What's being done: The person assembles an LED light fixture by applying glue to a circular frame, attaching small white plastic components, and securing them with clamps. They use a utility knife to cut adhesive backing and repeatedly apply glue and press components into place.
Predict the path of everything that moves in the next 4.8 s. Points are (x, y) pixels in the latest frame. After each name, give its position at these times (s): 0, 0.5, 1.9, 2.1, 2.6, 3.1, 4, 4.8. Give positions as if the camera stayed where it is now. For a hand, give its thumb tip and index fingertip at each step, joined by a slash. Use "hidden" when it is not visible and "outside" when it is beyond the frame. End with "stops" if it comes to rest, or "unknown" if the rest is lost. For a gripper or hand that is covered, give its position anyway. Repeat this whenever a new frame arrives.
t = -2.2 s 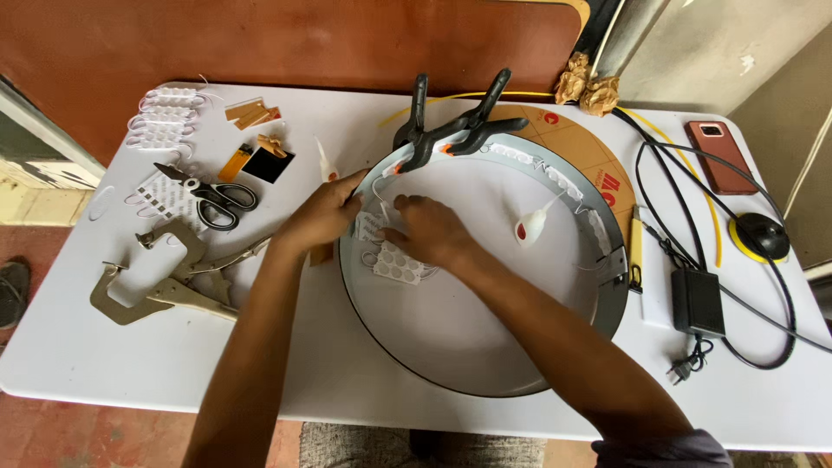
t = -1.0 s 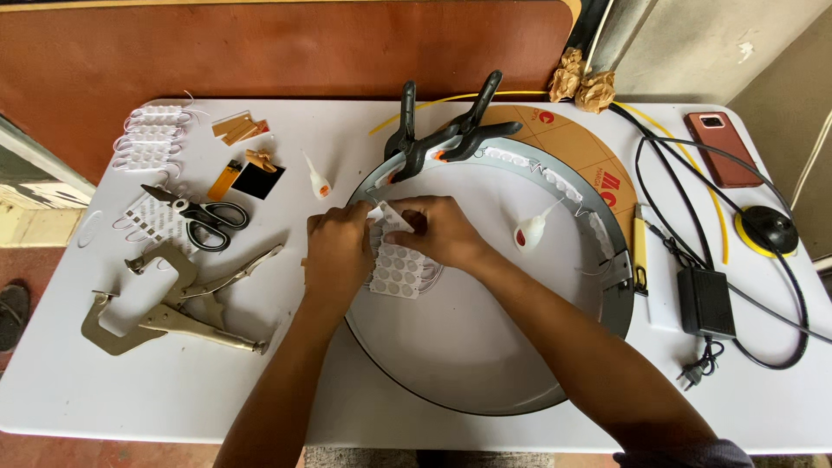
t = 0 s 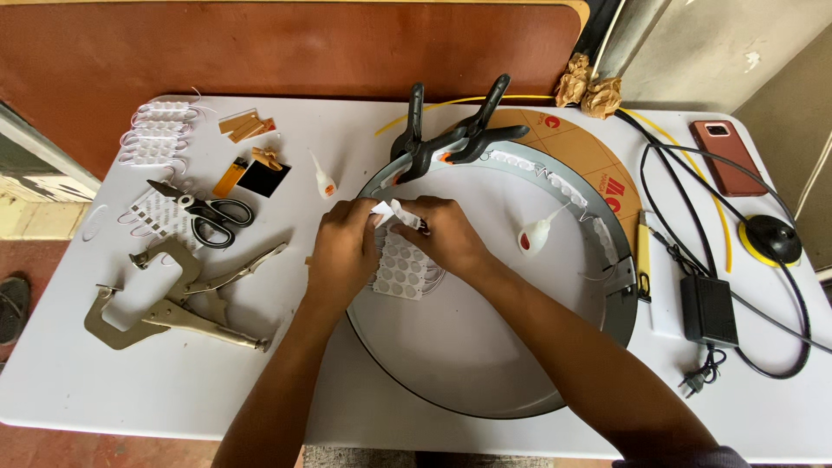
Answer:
single white LED module: (407, 217) (403, 220) (414, 205) (402, 217) (384, 219) (370, 222) (362, 223) (362, 221)
white adhesive backing strip: (381, 211) (288, 214) hidden hidden hidden (268, 292) stops
left hand: (374, 213)/(380, 207) (294, 217)/(296, 208) (382, 192)/(384, 188) (384, 187)/(384, 184) (384, 185)/(383, 189) (371, 238)/(371, 185) (352, 236)/(362, 190) (359, 227)/(362, 197)
right hand: (398, 227)/(397, 219) (396, 233)/(384, 210) (425, 209)/(416, 202) (403, 229)/(404, 217) (379, 215)/(390, 207) (361, 215)/(370, 215) stops

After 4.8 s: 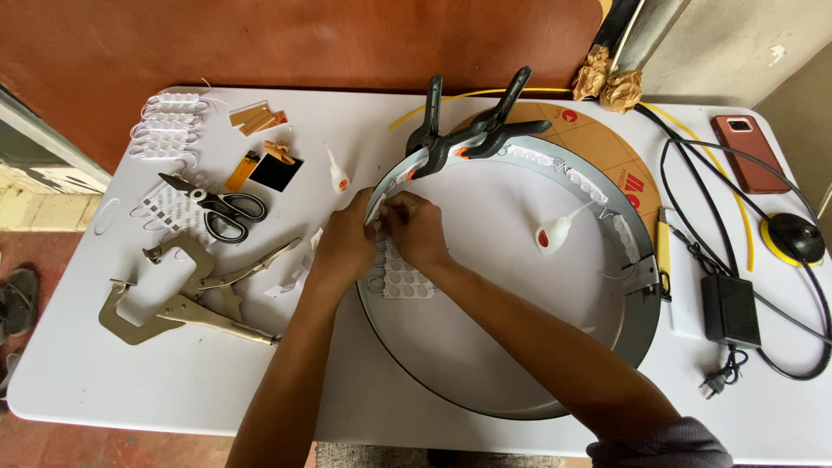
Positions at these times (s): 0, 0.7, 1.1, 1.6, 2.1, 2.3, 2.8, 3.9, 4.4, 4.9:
black spring clamp: (498, 129) (498, 129) (498, 129) (498, 129) (492, 128) (513, 107) (402, 167) (378, 184) stops
left hand: (374, 223)/(377, 192) (371, 221)/(368, 220) (371, 224)/(369, 218) (371, 226)/(367, 220) (371, 226)/(369, 221) (371, 228)/(369, 215) (369, 228)/(362, 195) (369, 228)/(364, 219) stops
right hand: (382, 210)/(380, 210) (385, 206)/(383, 209) (414, 184)/(414, 189) (564, 53)/(545, 73) (518, 50)/(515, 73) (538, 25)/(535, 52) (386, 97)/(394, 100) (359, 134)/(352, 114) (379, 135)/(382, 110) (542, 282)/(596, 293)

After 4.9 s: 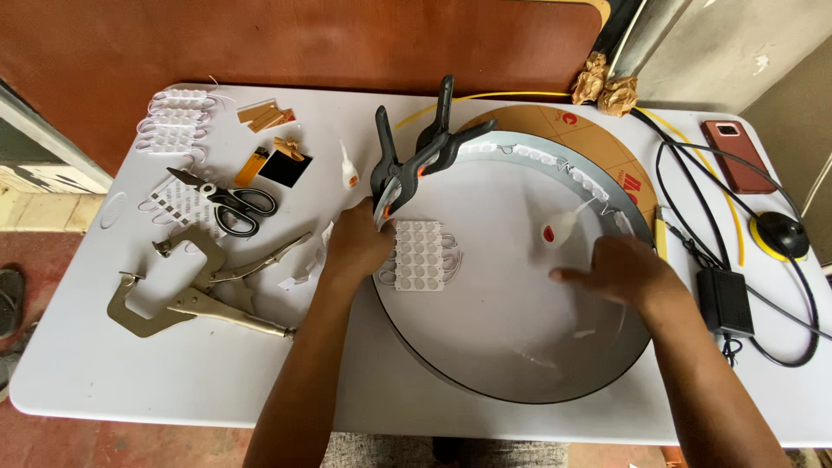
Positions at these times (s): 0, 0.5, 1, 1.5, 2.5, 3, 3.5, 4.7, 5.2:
white glue bottle with red label: (558, 229) (510, 230) (435, 232) (412, 250) (406, 243) (410, 253) (421, 269) (525, 210) (538, 207)
left hand: (390, 221)/(381, 216) (391, 218)/(383, 215) (387, 223)/(383, 212) (391, 231)/(385, 214) (390, 233)/(386, 217) (395, 256)/(394, 211) (396, 256)/(389, 202) (377, 226)/(378, 232) (398, 233)/(387, 222)
right hand: (552, 273)/(603, 284) (496, 238)/(496, 222) (437, 240)/(432, 216) (409, 243)/(407, 241) (405, 230)/(399, 235) (409, 241)/(402, 251) (417, 261)/(409, 270) (518, 225)/(520, 202) (520, 222)/(531, 199)

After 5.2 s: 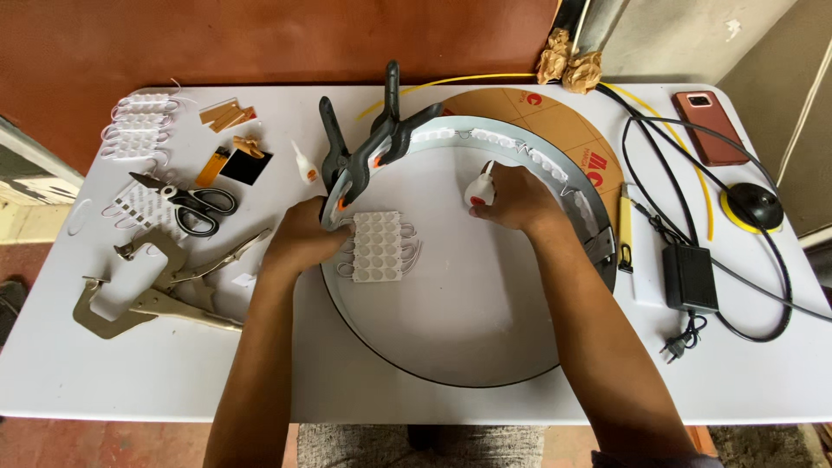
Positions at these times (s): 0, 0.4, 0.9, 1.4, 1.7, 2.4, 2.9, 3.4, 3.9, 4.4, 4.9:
left hand: (345, 225)/(338, 215) (332, 223)/(332, 218) (328, 223)/(331, 217) (341, 223)/(334, 211) (344, 219)/(334, 214) (349, 216)/(337, 217) (333, 207)/(340, 208) (328, 240)/(327, 252) (325, 221)/(314, 228) (345, 221)/(332, 207) (374, 212)/(364, 203)
right hand: (475, 208)/(486, 184) (475, 213)/(495, 175) (466, 223)/(499, 195) (453, 274)/(494, 264) (441, 293)/(468, 266) (426, 287)/(461, 267) (422, 293)/(461, 279) (452, 294)/(458, 264) (469, 276)/(483, 251) (473, 261)/(491, 249) (487, 229)/(500, 222)

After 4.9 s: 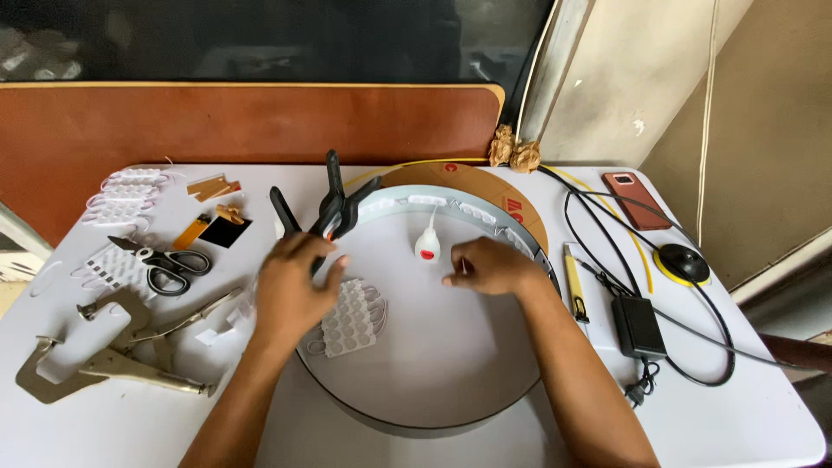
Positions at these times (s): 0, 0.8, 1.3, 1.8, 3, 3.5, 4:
sheet of white LED modules: (348, 320) (348, 320) (348, 320) (355, 322) (393, 313) (409, 327) (429, 324)
left hand: (342, 261)/(333, 252) (404, 327)/(406, 318) (396, 421)/(402, 421) (359, 315)/(357, 286) (392, 305)/(377, 285) (383, 348)/(379, 318) (399, 365)/(400, 323)
right hand: (448, 281)/(460, 275) (536, 256)/(538, 244) (525, 239)/(531, 232) (521, 251)/(533, 232) (440, 301)/(432, 282) (442, 326)/(431, 312) (472, 311)/(465, 302)

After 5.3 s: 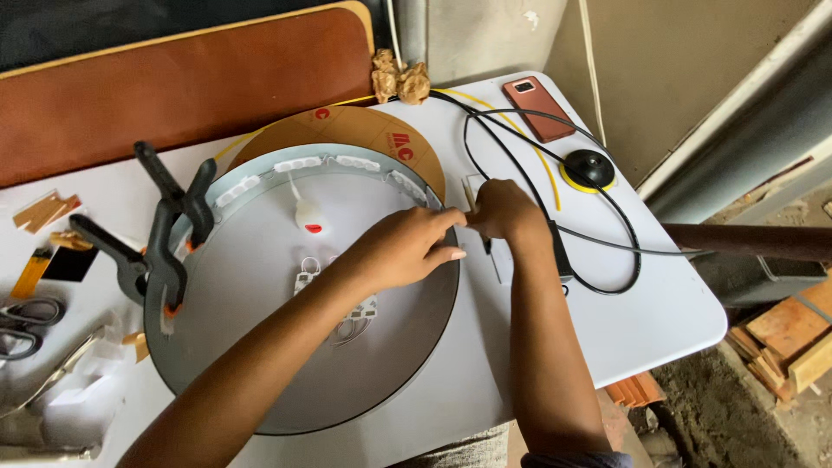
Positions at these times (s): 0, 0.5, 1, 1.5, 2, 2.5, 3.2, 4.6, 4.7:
sheet of white LED modules: (345, 302) (329, 296) (302, 294) (297, 293) (310, 294) (311, 291) (290, 337) (294, 302) (293, 303)
yellow utility knife: (478, 218) (312, 234) (255, 279) (271, 280) (279, 298) (279, 295) (294, 287) (240, 334) (244, 337)
left hand: (454, 251)/(463, 227) (300, 325)/(310, 284) (286, 332)/(283, 303) (291, 364)/(305, 309) (307, 352)/(312, 306) (296, 345)/(310, 309) (291, 338)/(288, 308) (279, 351)/(265, 308) (280, 349)/(265, 299)
right hand: (469, 220)/(477, 216) (372, 241)/(337, 233) (334, 294)/(270, 260) (277, 276)/(272, 273) (279, 292)/(272, 291) (281, 289)/(280, 290) (293, 277)/(289, 272) (254, 339)/(234, 333) (257, 341)/(234, 336)

